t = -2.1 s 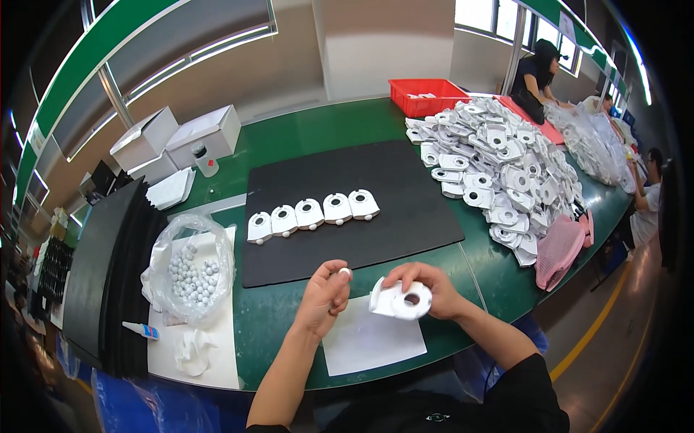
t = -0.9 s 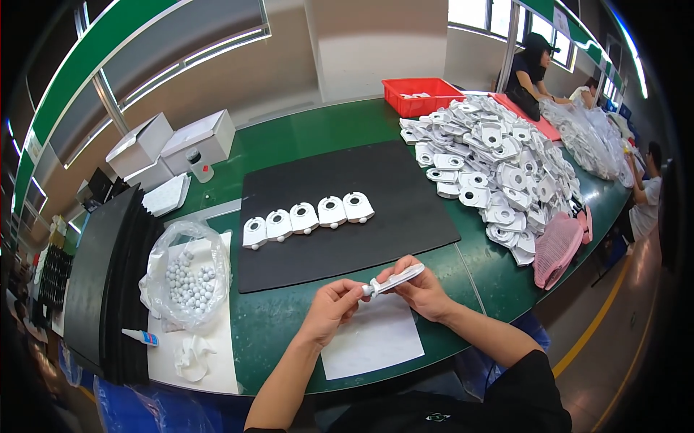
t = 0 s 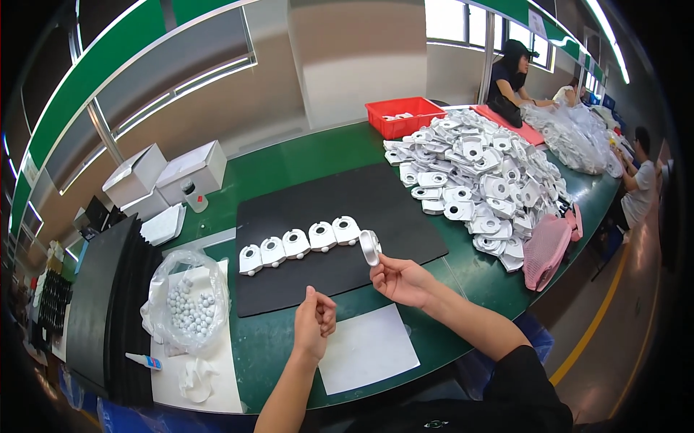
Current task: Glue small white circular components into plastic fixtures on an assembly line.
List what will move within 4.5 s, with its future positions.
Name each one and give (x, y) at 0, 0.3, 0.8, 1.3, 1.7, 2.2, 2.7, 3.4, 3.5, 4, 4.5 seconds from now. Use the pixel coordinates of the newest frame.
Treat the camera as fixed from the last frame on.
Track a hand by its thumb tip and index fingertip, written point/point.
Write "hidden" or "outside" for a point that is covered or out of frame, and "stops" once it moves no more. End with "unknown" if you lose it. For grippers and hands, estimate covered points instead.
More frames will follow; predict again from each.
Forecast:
white plastic fixture: (370, 248) (374, 226) stops
small white ball: (369, 258) (371, 245) (384, 232) stops
crumpled white tissue: (198, 379) (198, 379) (198, 379) (198, 379) (165, 410) (346, 361) (341, 370) (244, 361) (215, 374) (191, 384) (191, 384)
left hand: (309, 288)/(331, 307) (315, 287)/(335, 303) (337, 294)/(337, 294) (178, 382)/(172, 386) (162, 420)/(163, 422) (356, 349)/(353, 342) (348, 370)/(354, 358) (225, 354)/(218, 342) (191, 369)/(188, 361) (137, 381)/(121, 386) (128, 360)/(117, 357)
right hand: (382, 255)/(375, 258) (386, 227)/(384, 222) (407, 242)/(405, 228) (417, 238)/(412, 229) (419, 235)/(415, 226) (422, 235)/(418, 229) (422, 235)/(418, 231) (425, 232)/(421, 230) (424, 232)/(420, 230) (426, 234)/(421, 232) (423, 240)/(418, 236)

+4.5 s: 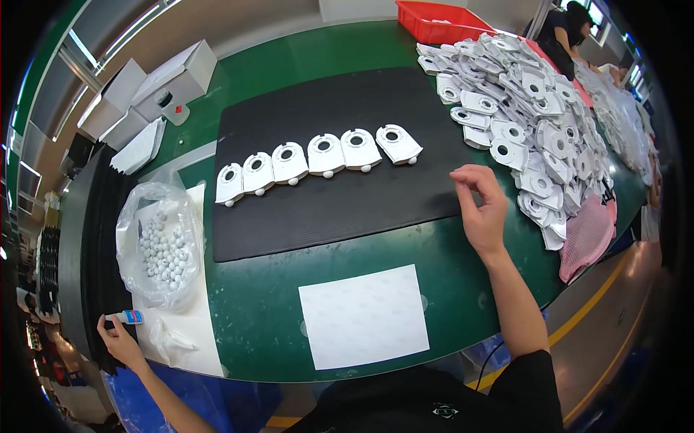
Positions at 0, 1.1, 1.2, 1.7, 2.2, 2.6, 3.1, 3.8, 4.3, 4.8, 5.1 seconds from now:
glue bottle with blue label: (128, 317) (404, 272) (410, 275) (411, 272) (411, 282) (414, 279) (414, 267) (406, 281) (406, 283) (409, 273) (410, 275)
white glue bottle cap: (112, 317) (371, 259) (375, 264) (256, 235) (288, 236) (301, 237) (310, 237) (322, 240) stops
left hand: (112, 318)/(102, 316) (374, 277)/(384, 263) (381, 278)/(390, 265) (248, 230)/(264, 231) (278, 231)/(290, 231) (293, 232)/(302, 231) (305, 235)/(310, 234) (321, 239)/(323, 237) (322, 240)/(324, 238) unknown
right hand: (463, 183)/(458, 177) (412, 262)/(387, 283) (419, 259)/(395, 281) (405, 291)/(416, 268) (394, 302)/(419, 283) (397, 297)/(421, 284) (399, 286)/(408, 270) (385, 304)/(404, 278) (383, 302)/(404, 287) (388, 292)/(405, 279) (389, 290)/(404, 277)

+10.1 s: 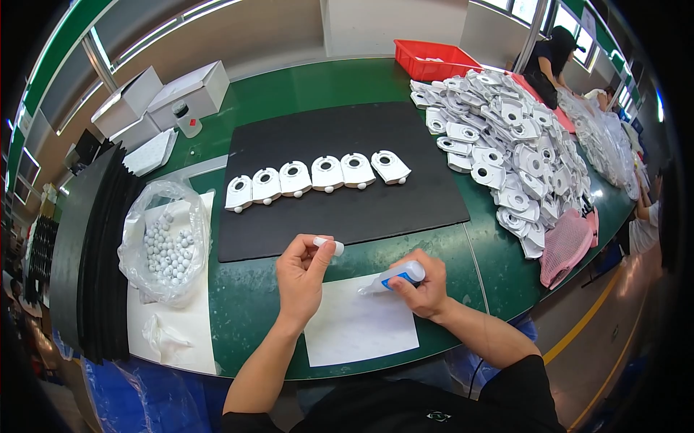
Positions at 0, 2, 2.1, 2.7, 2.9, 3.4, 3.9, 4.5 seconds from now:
glue bottle with blue label: (399, 276) (613, 280) (623, 290) hidden hidden hidden hidden hidden
white glue bottle cap: (330, 246) (616, 251) (630, 268) hidden hidden hidden hidden hidden
white plastic fixture: hidden hidden hidden hidden hidden (512, 211) (496, 222) (380, 277)
small white ball: hidden (290, 277) (289, 274) (297, 236) (295, 234) (325, 241) (330, 239) (335, 241)
left hand: (333, 241)/(334, 242) (293, 237)/(308, 233) (287, 236)/(300, 232) (293, 237)/(298, 222) (284, 231)/(298, 231) (321, 247)/(324, 227) (324, 244)/(333, 236) (331, 246)/(335, 235)
right hand: (384, 283)/(397, 276) (590, 293)/(602, 280) (606, 308)/(616, 296) (581, 295)/(591, 291) (549, 257)/(554, 251) (513, 206)/(517, 200) (499, 226)/(501, 213) (393, 286)/(391, 274)

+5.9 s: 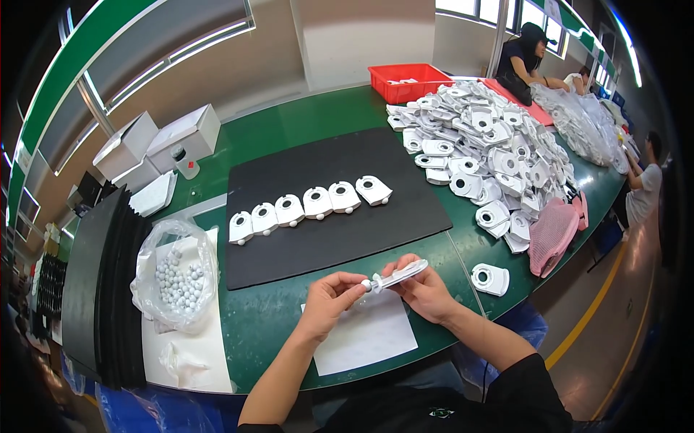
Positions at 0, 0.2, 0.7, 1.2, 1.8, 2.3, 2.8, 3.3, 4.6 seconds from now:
white plastic fixture: (399, 274) (401, 276) (401, 280) (388, 278) (393, 184) stops
small white ball: (367, 285) (368, 288) (367, 291) (359, 298) hidden hidden (401, 195) stops
white plastic fixture: (490, 279) (490, 279) (490, 279) (490, 279) (490, 279) (494, 281) (497, 282) (450, 259) (370, 290)
left hand: (365, 288)/(366, 281) (366, 289)/(367, 288) (364, 291)/(366, 290) (356, 294)/(349, 298) (318, 260)/(327, 265) (326, 262)/(334, 267) (316, 260)/(322, 260) (182, 273)/(173, 262) (309, 261)/(321, 263)
right hand: (399, 279)/(400, 271) (400, 281)/(401, 272) (399, 285)/(401, 275) (389, 276)/(384, 269) (394, 180)/(397, 170) (399, 187)/(398, 174) (490, 287)/(494, 267) (465, 253)/(463, 251) (391, 288)/(388, 281)

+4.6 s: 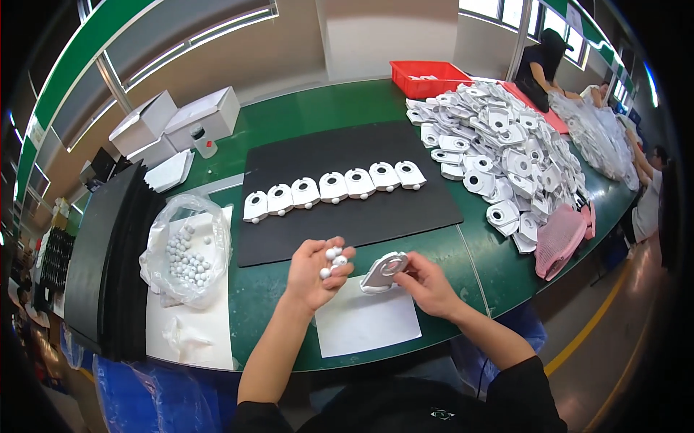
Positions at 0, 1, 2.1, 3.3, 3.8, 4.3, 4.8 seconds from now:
white plastic fixture: (384, 272) (380, 288) (403, 263) (428, 171) stops
handful of small white balls: (333, 261) (334, 270) (354, 280) (337, 266) (338, 265) (337, 270) (334, 272)
small white ball: hidden (341, 248) (374, 281) hidden hidden (437, 183) (437, 183)
white plastic fixture: hidden hidden hidden hidden hidden (473, 184) (479, 264)
left hand: (325, 243)/(336, 245) (334, 246)/(349, 240) (387, 294)/(370, 284) (364, 259)/(354, 260) (362, 258)/(353, 259) (346, 250)/(347, 243) (337, 244)/(346, 238)
right hand: (401, 276)/(399, 269) (396, 291)/(391, 284) (406, 271)/(399, 258) (427, 173)/(427, 162) (408, 184)/(410, 168) (472, 188)/(474, 184) (490, 277)/(494, 265)

